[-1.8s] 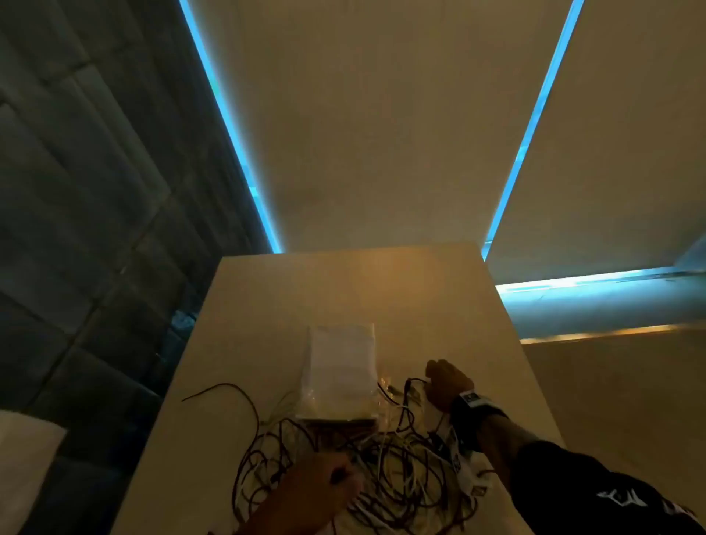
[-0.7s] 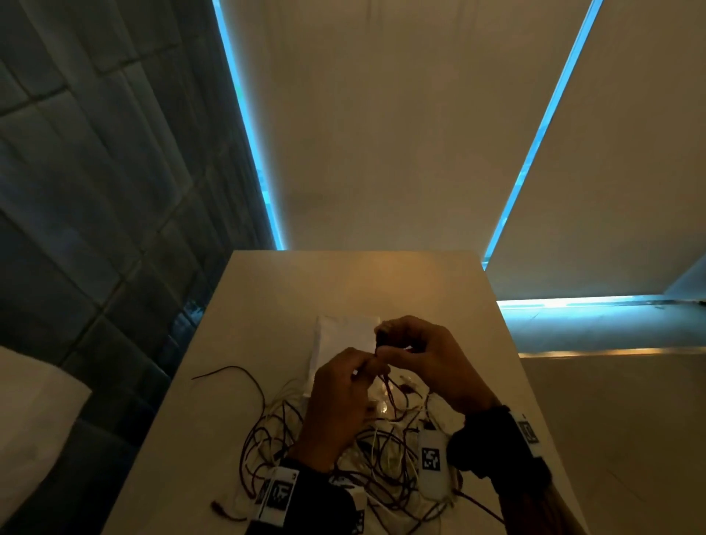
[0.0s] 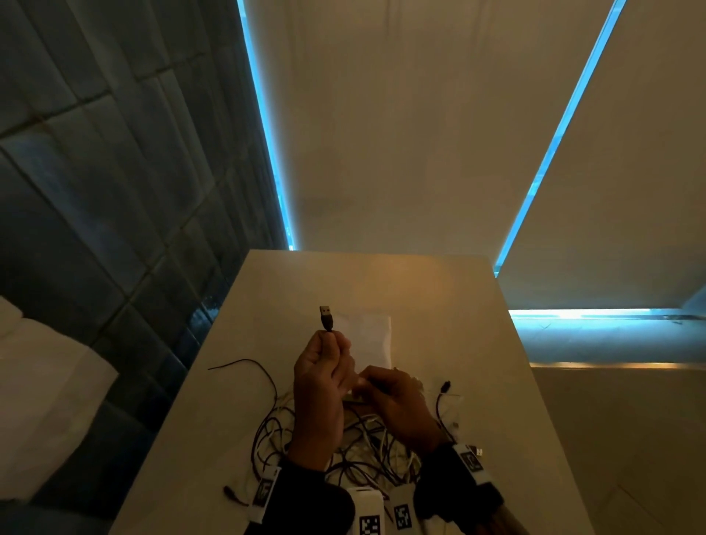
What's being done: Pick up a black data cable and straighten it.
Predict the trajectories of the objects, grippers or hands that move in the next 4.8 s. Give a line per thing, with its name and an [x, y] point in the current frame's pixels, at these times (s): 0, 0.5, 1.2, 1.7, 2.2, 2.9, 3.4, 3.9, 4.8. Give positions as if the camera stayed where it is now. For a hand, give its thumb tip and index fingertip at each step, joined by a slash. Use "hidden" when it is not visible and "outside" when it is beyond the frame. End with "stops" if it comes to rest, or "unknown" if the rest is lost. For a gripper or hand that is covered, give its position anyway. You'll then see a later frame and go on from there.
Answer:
black USB data cable: [344, 381] [338, 393] [327, 372] [335, 377] [328, 382] [328, 418] [318, 420] [306, 415] [323, 431]
left hand: [329, 334]/[347, 351] [319, 338]/[336, 358] [301, 337]/[315, 350] [310, 336]/[323, 356] [300, 335]/[313, 354] [323, 340]/[333, 364] [303, 341]/[319, 361] [287, 347]/[304, 360] [305, 347]/[319, 364]
right hand: [355, 379]/[356, 398] [370, 398]/[373, 419] [336, 381]/[335, 399] [346, 391]/[351, 411] [355, 402]/[355, 425] [454, 492]/[469, 522] [434, 390]/[435, 401] [411, 396]/[417, 387] [425, 389]/[418, 388]

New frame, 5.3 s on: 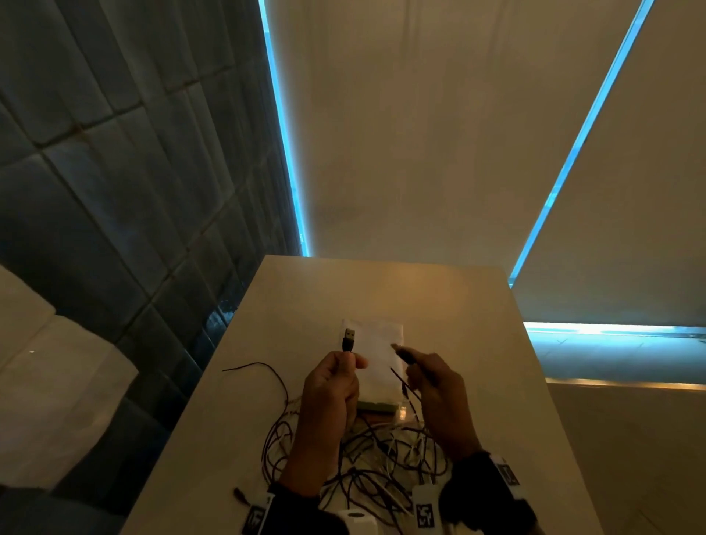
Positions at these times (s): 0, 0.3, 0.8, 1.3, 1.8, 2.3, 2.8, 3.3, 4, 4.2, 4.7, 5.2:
black USB data cable: [359, 430] [374, 387] [363, 391] [352, 397] [342, 391] [338, 379] [331, 383] [333, 384] [327, 377] stops
left hand: [345, 353]/[363, 365] [375, 358]/[387, 356] [352, 349]/[372, 371] [334, 344]/[349, 365] [316, 343]/[333, 362] [304, 348]/[325, 374] [299, 347]/[316, 370] [308, 349]/[322, 371] [296, 338]/[311, 361] [306, 343]/[321, 366] [295, 338]/[312, 358] [297, 341]/[310, 362]
right hand: [413, 368]/[400, 350] [375, 366]/[380, 367] [366, 382]/[352, 385] [368, 396]/[372, 415] [373, 399]/[376, 415] [383, 369]/[380, 388] [351, 400]/[363, 426] [356, 405]/[361, 426] [371, 395]/[373, 420] [372, 359]/[370, 380] [342, 390]/[350, 412] [361, 406]/[365, 428]

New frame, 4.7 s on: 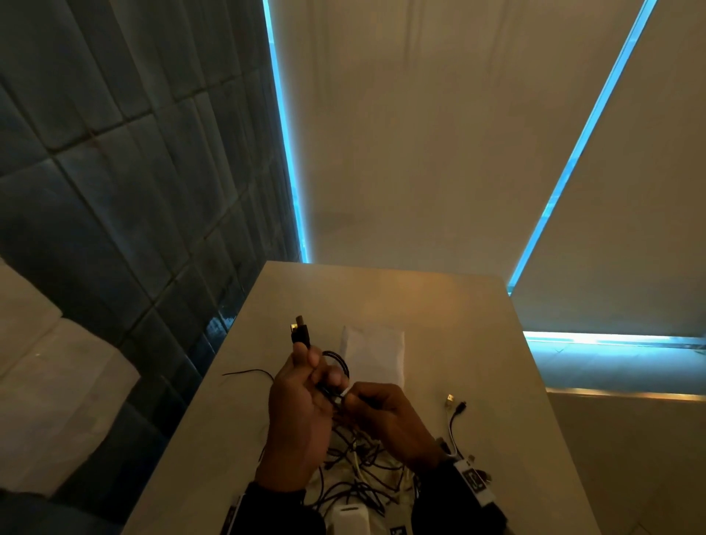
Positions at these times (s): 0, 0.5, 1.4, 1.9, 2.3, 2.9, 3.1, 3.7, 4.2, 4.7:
black USB data cable: [333, 377] [331, 378] [327, 371] [324, 371] stops
left hand: [300, 343]/[317, 363] [303, 346]/[316, 367] [304, 344]/[321, 366] [295, 338]/[310, 360] [289, 338]/[303, 359] [293, 336]/[301, 357] [302, 342]/[316, 366] [291, 341]/[305, 361] [285, 342]/[300, 364] [293, 343]/[304, 367]
right hand: [346, 396]/[354, 418] [364, 412]/[367, 434] [374, 362]/[371, 382] [347, 393]/[352, 413] [360, 413]/[363, 431] [366, 403]/[372, 424] [367, 377]/[366, 395] [336, 393]/[340, 414] [349, 410]/[356, 429] [367, 409]/[367, 433]

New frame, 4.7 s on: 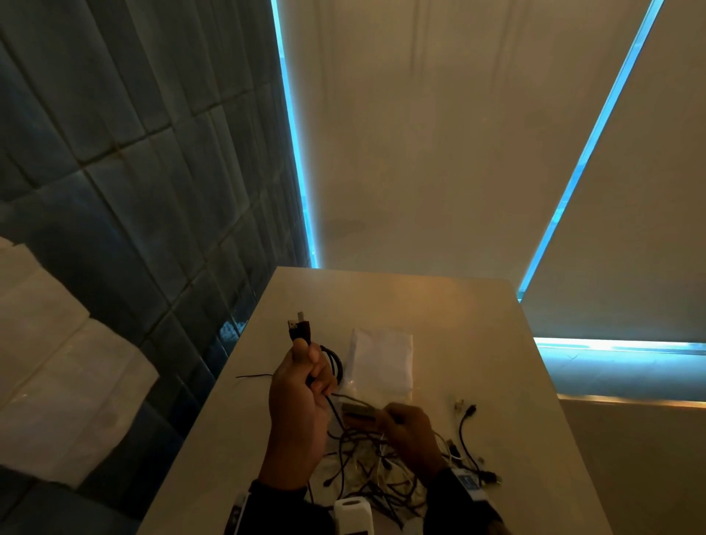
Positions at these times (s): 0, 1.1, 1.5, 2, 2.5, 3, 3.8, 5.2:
left hand: [305, 341]/[315, 364] [304, 344]/[318, 363] [309, 343]/[321, 364] [304, 335]/[319, 358] [317, 341]/[333, 361] [307, 343]/[320, 362] [302, 341]/[313, 363] [309, 340]/[318, 359]
right hand: [376, 409]/[377, 431] [354, 402]/[359, 423] [367, 415]/[364, 433] [379, 398]/[380, 415] [354, 378]/[355, 396] [358, 398]/[367, 425] [374, 416]/[361, 422] [364, 409]/[367, 429]

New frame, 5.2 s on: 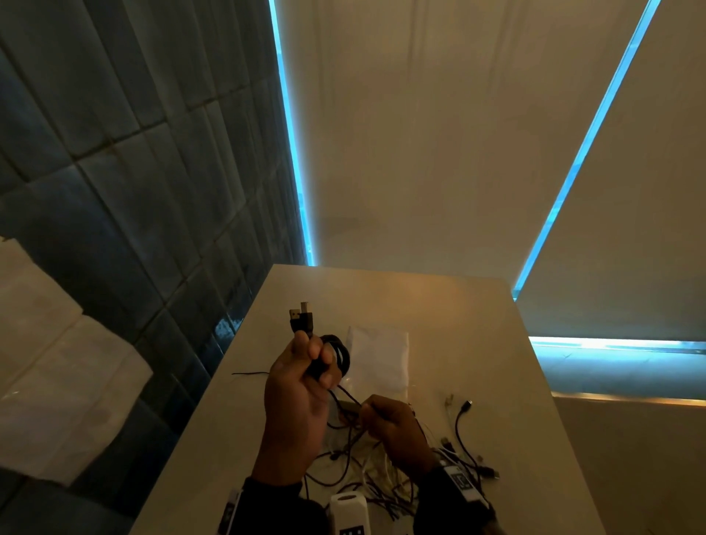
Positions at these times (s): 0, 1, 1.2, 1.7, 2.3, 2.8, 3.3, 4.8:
left hand: [305, 337]/[314, 355] [307, 337]/[321, 359] [312, 341]/[327, 361] [296, 331]/[310, 351] [297, 330]/[310, 353] [299, 335]/[316, 357] [308, 342]/[324, 361] [301, 341]/[314, 364]
right hand: [360, 406]/[363, 426] [372, 366]/[370, 379] [357, 356]/[354, 369] [347, 391]/[346, 410] [362, 422]/[361, 437] [380, 401]/[379, 417] [347, 372]/[345, 389] [381, 393]/[381, 409]

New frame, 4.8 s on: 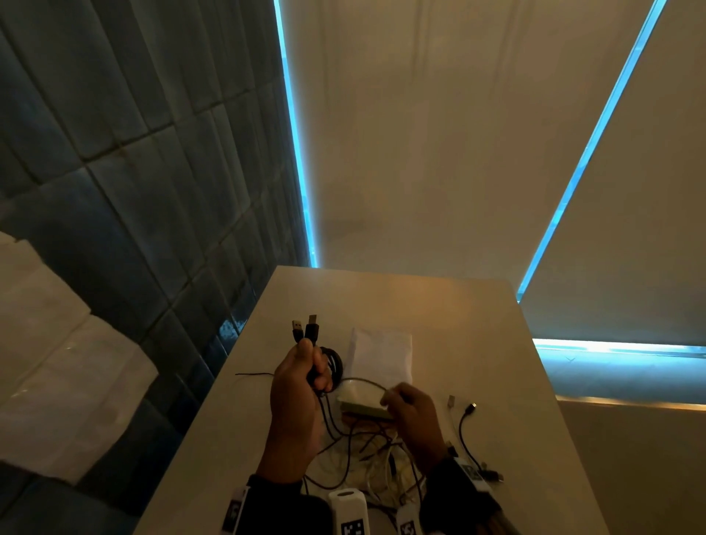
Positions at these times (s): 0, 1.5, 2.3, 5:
left hand: [305, 342]/[318, 366] [298, 337]/[309, 363] [304, 337]/[319, 356] [304, 329]/[321, 350]
right hand: [384, 395]/[385, 410] [364, 417]/[361, 435] [341, 384]/[347, 407] [500, 401]/[473, 429]

